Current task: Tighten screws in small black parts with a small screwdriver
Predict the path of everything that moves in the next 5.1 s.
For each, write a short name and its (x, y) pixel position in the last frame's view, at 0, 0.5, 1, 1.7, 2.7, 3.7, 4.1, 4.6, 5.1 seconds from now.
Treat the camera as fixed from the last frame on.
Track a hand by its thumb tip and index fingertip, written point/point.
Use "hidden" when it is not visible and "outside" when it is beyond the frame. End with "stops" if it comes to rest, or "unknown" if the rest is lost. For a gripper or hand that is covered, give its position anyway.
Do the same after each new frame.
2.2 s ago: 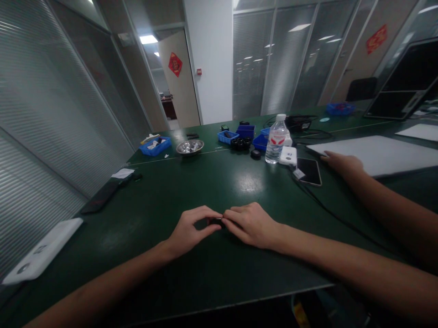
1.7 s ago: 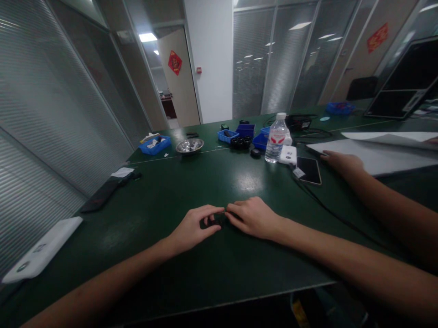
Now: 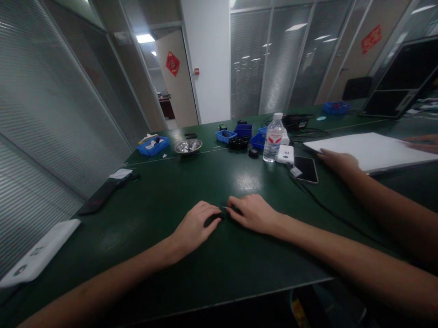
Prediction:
small black plastic part: (213, 219) (147, 200) (131, 200) (109, 201) hidden hidden hidden hidden hidden
left hand: (219, 223)/(225, 215) (152, 203)/(156, 196) unknown

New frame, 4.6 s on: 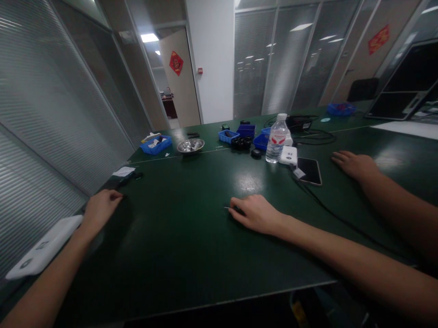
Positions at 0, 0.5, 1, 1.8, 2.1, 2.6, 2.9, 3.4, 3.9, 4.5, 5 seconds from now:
small screwdriver: (230, 209) (225, 214) (225, 216) (223, 218) (223, 217) (223, 218) (223, 217) (223, 217) (222, 214) (223, 218) (224, 214)
small black plastic part: hidden (191, 212) (208, 219) (209, 219) (207, 219) (208, 218) (209, 219) (210, 219) (209, 217) (210, 223) (212, 222)
left hand: (122, 198)/(122, 198) (195, 215)/(195, 214) (217, 224)/(220, 214) (216, 224)/(222, 219) (215, 222)/(220, 217) (215, 223)/(220, 218) (216, 222)/(222, 217) (216, 222)/(222, 218) (215, 219)/(220, 213) (218, 227)/(225, 220) (219, 228)/(226, 213)
right hand: (232, 213)/(235, 212) (226, 217)/(231, 216) (228, 220)/(232, 221) (227, 223)/(231, 223) (227, 221)/(231, 222) (229, 223)/(233, 223) (228, 222)/(231, 222) (228, 222)/(232, 223) (227, 219)/(229, 220) (226, 225)/(229, 225) (228, 218)/(229, 218)

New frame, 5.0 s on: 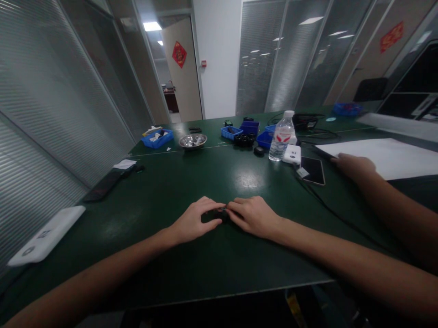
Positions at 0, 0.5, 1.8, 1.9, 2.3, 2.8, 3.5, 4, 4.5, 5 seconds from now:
small black plastic part: (214, 216) (213, 215) (204, 207) (193, 201) (122, 189) (117, 191) hidden hidden hidden hidden
left hand: (221, 222)/(228, 208) (219, 220)/(227, 206) (208, 211)/(209, 207) (198, 206)/(199, 202) (127, 192)/(128, 187) (121, 192)/(121, 189) (116, 192)/(121, 189) (120, 193)/(121, 189) (124, 194)/(126, 189) (127, 193)/(128, 187)

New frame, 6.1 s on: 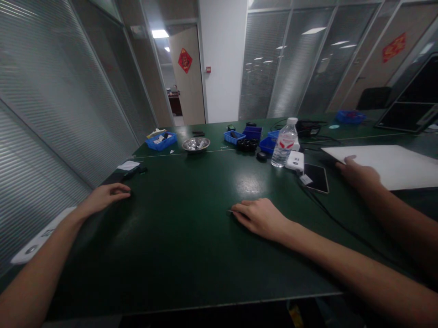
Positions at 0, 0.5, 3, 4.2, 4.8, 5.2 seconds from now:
left hand: (130, 196)/(129, 191) (128, 195)/(127, 192) (142, 189)/(140, 190) (218, 223)/(222, 218) stops
right hand: (237, 215)/(232, 210) (237, 215)/(233, 211) (236, 216)/(232, 211) (237, 220)/(237, 220) (234, 220)/(234, 220) (233, 220)/(234, 222)

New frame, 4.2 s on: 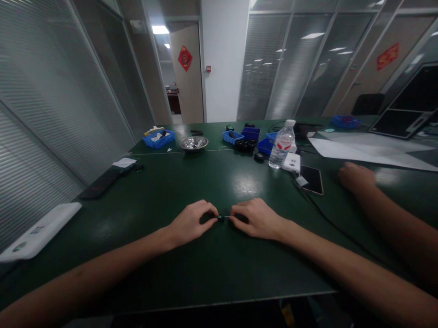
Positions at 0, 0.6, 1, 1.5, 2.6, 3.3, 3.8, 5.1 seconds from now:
small screwdriver: (229, 217) (226, 215) (226, 215) (225, 213) (229, 213) (230, 203) stops
small black plastic part: (212, 218) (214, 217) (214, 216) (216, 215) (212, 221) (210, 214) (209, 213) (214, 204)
left hand: (215, 222)/(219, 217) (215, 221)/(221, 216) (215, 220)/(220, 218) (214, 220)/(219, 215) (218, 224)/(229, 217) (215, 218)/(219, 213) (214, 216)/(218, 211) (217, 208)/(222, 202)
right hand: (234, 220)/(234, 220) (231, 219)/(231, 220) (231, 220)/(231, 222) (230, 219)/(230, 223) (234, 216)/(235, 215) (234, 205)/(236, 204) (231, 204)/(234, 205) (234, 205)/(237, 207)

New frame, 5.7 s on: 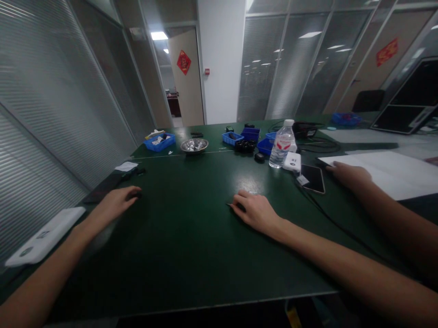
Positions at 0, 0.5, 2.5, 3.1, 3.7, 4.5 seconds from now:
small black plastic part: hidden hidden hidden hidden (119, 198) (208, 218)

